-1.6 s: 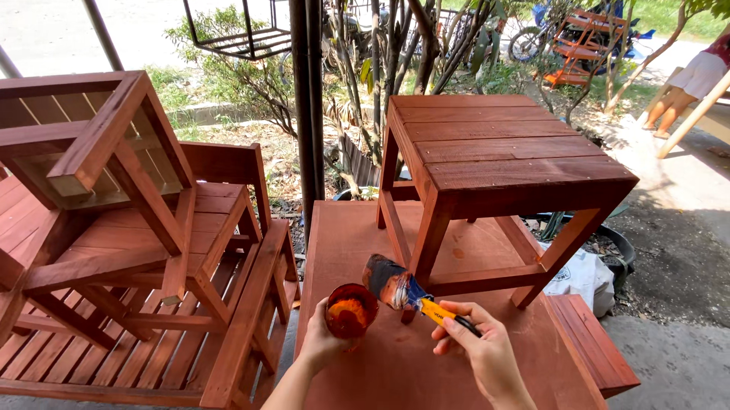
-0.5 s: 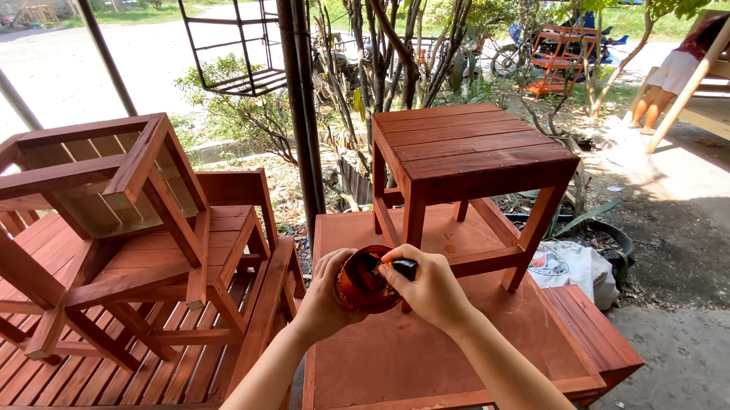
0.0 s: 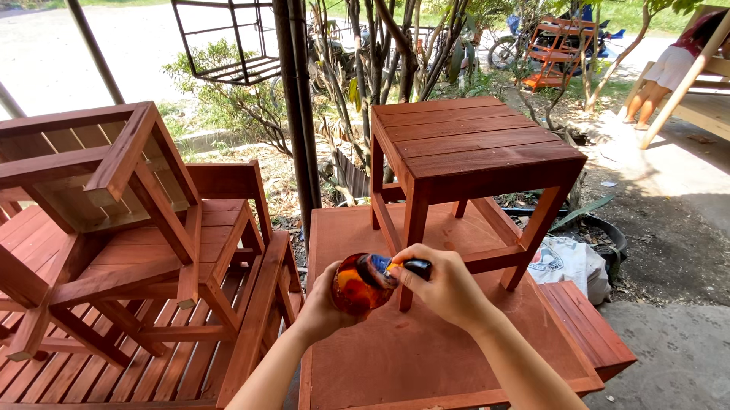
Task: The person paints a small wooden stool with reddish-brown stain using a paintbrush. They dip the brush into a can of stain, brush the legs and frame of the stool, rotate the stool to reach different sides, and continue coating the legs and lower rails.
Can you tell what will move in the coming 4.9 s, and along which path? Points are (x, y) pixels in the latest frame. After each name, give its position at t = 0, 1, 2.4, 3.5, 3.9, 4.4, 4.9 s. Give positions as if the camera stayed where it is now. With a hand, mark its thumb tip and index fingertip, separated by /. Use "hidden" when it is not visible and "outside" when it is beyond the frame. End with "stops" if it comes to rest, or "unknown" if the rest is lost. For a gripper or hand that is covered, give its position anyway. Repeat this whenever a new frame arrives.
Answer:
paintbrush with yellow and black handle: (388, 269) (385, 290) (351, 285) (346, 299) (365, 285) (409, 261) (480, 203)
red-orange can of stain: (360, 286) (371, 312) (347, 311) stops
left hand: (367, 318)/(346, 262) (367, 340)/(362, 292) (347, 335)/(341, 291) (345, 335)/(342, 299) (338, 341)/(333, 285) (300, 288)/(289, 251) (350, 247)/(335, 212)
right hand: (393, 273)/(394, 266) (389, 290)/(392, 287) (357, 285)/(360, 279) (350, 318)/(351, 307) (374, 285)/(374, 284) (455, 247)/(437, 254) (495, 219)/(506, 216)

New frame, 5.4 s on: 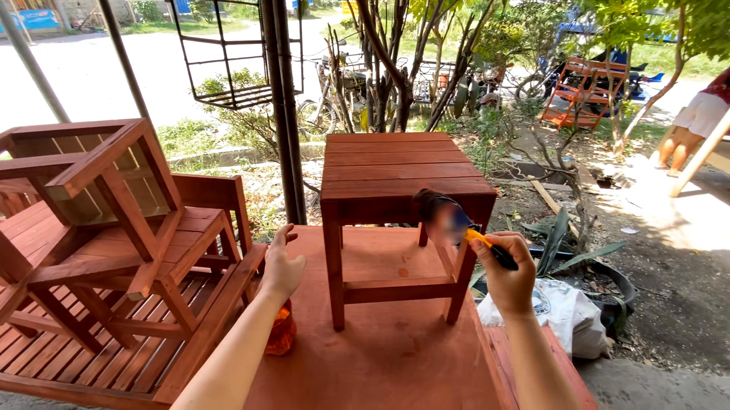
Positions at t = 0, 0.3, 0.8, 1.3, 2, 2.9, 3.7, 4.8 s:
paintbrush with yellow and black handle: (462, 228) (518, 233) (416, 242) (328, 255) (532, 248) (497, 303) (511, 276) (491, 297)
small reddish-brown wooden stool: (401, 215) (401, 215) (401, 215) (401, 215) (401, 215) (401, 215) (387, 218) (384, 185)
left hand: (301, 259)/(290, 225) (308, 254)/(298, 217) (276, 251)/(268, 216) (267, 253)/(258, 217) (324, 256)/(310, 221) (356, 285)/(344, 254) (379, 305)/(389, 279) (376, 246)/(385, 222)
right hand: (477, 244)/(487, 242) (531, 247)/(536, 246) (404, 260)/(413, 268) (330, 274)/(338, 272) (542, 261)/(549, 262) (514, 318)/(516, 321) (534, 294)/(536, 295) (510, 302)/(511, 305)

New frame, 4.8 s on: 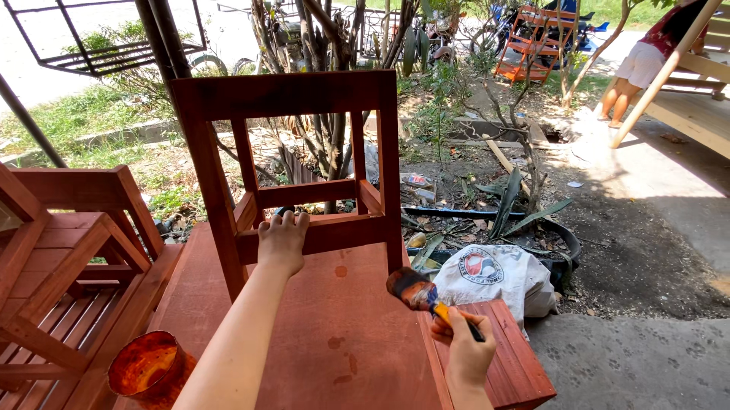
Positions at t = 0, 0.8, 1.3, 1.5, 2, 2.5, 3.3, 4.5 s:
paintbrush with yellow and black handle: (433, 304) (445, 284) (430, 287) (425, 308) (384, 264) (372, 241) (374, 271) (436, 204)
small reddish-brown wooden stool: (297, 171) (297, 153) (295, 147) (293, 147) (297, 143) (295, 137) (295, 132) (298, 127)
left hand: (291, 252)/(302, 219) (289, 234)/(300, 201) (290, 232)/(301, 198) (289, 231)/(302, 198) (291, 221)/(304, 187) (297, 213)/(306, 182) (296, 206)/(308, 173) (301, 196)/(302, 171)
right hand: (455, 309)/(457, 311) (466, 294)/(470, 298) (448, 300)/(450, 302) (438, 321)/(443, 325) (381, 281)/(386, 282) (364, 256)/(370, 258) (366, 287)/(373, 289) (458, 212)/(463, 216)

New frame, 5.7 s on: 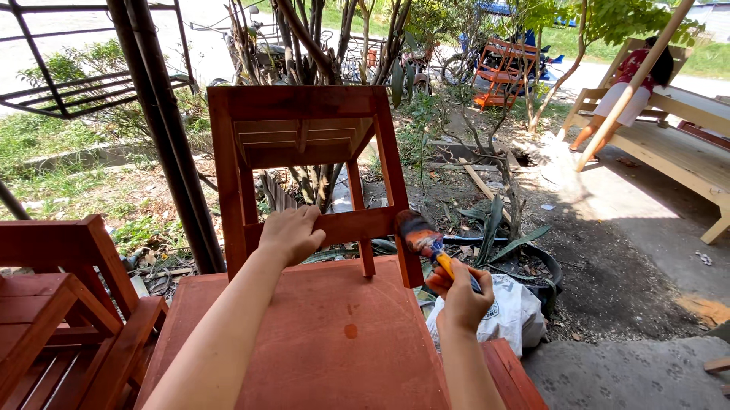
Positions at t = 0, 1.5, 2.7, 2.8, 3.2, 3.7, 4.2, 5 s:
paintbrush with yellow and black handle: (438, 253) (391, 292) (284, 290) (279, 295) (290, 277) (317, 304) (445, 194) (420, 149)
left hand: (316, 234)/(312, 220) (330, 216)/(308, 191) (329, 217)/(309, 192) (330, 217)/(308, 192) (331, 220)/(309, 193) (329, 221)/(309, 195) (333, 239)/(313, 212) (333, 255)/(311, 227)
right hand: (458, 260)/(461, 267) (402, 289)/(406, 295) (279, 279)/(281, 286) (283, 293)/(285, 298) (284, 267)/(287, 273) (328, 303)/(330, 307) (466, 201)/(471, 208) (436, 149)/(443, 157)

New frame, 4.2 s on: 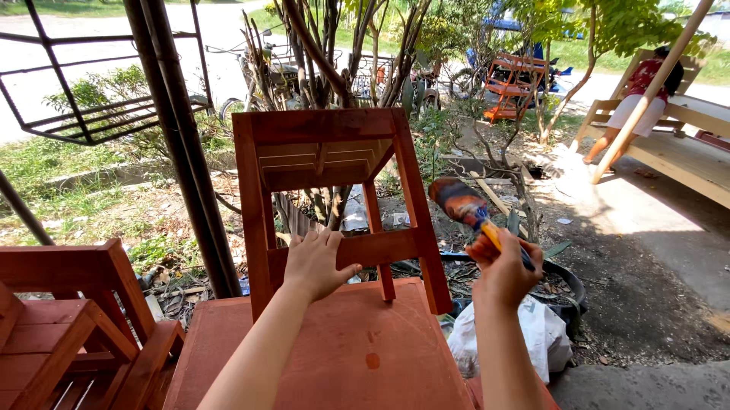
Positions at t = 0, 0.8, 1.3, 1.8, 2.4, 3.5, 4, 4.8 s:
paintbrush with yellow and black handle: (480, 221) (450, 172) (477, 283) (499, 291) (444, 169) (505, 369) (414, 305) (298, 393)
small reddish-brown wooden stool: (331, 202) (334, 211) (332, 204) (332, 207) (335, 228) (337, 228) (345, 230) (324, 219)
left hand: (360, 268)/(337, 238) (360, 285)/(336, 254) (357, 271)/(331, 246) (357, 277)/(339, 245) (334, 274)/(331, 269) (305, 276)/(303, 267) (278, 255)/(247, 242) (272, 233)/(267, 233)
right hand: (505, 229)/(510, 236) (468, 172)/(475, 180) (499, 287)/(502, 294) (527, 301)/(529, 304) (462, 169)/(466, 176) (533, 374)/(537, 381) (450, 311)/(451, 310) (316, 409)/outside

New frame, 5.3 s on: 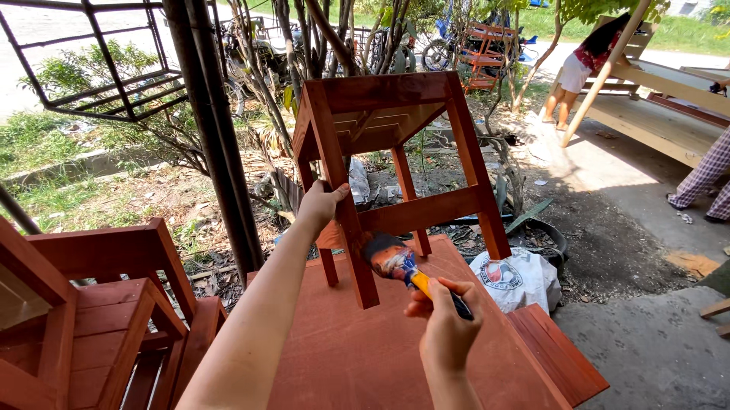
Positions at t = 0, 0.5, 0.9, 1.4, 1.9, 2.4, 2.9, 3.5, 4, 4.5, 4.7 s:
paintbrush with yellow and black handle: (412, 274) (448, 327) (410, 277) (416, 310) (461, 291) (487, 286) (523, 306) (496, 352) (440, 356) (454, 337) (467, 313)
small reddish-brown wooden stool: (390, 177) (390, 175) (394, 177) (393, 172) (399, 176) (412, 203) (442, 222) (454, 247) stops
left hand: (352, 180)/(335, 187) (348, 184)/(336, 188) (341, 191)/(334, 192) (337, 189)/(328, 191) (341, 193)/(330, 194) (347, 193)/(335, 194) (371, 264)/(357, 260) (382, 328)/(363, 303) (305, 339)/(286, 311) (317, 336)/(306, 307) (315, 328)/(303, 300)
right hand: (438, 286)/(440, 288) (478, 332)/(473, 334) (432, 273)/(429, 277) (441, 302)/(438, 305) (494, 288)/(492, 288) (528, 289)/(523, 286) (581, 298)/(552, 301) (520, 349)/(516, 345) (457, 351)/(454, 350) (484, 330)/(475, 330) (505, 308)/(494, 309)

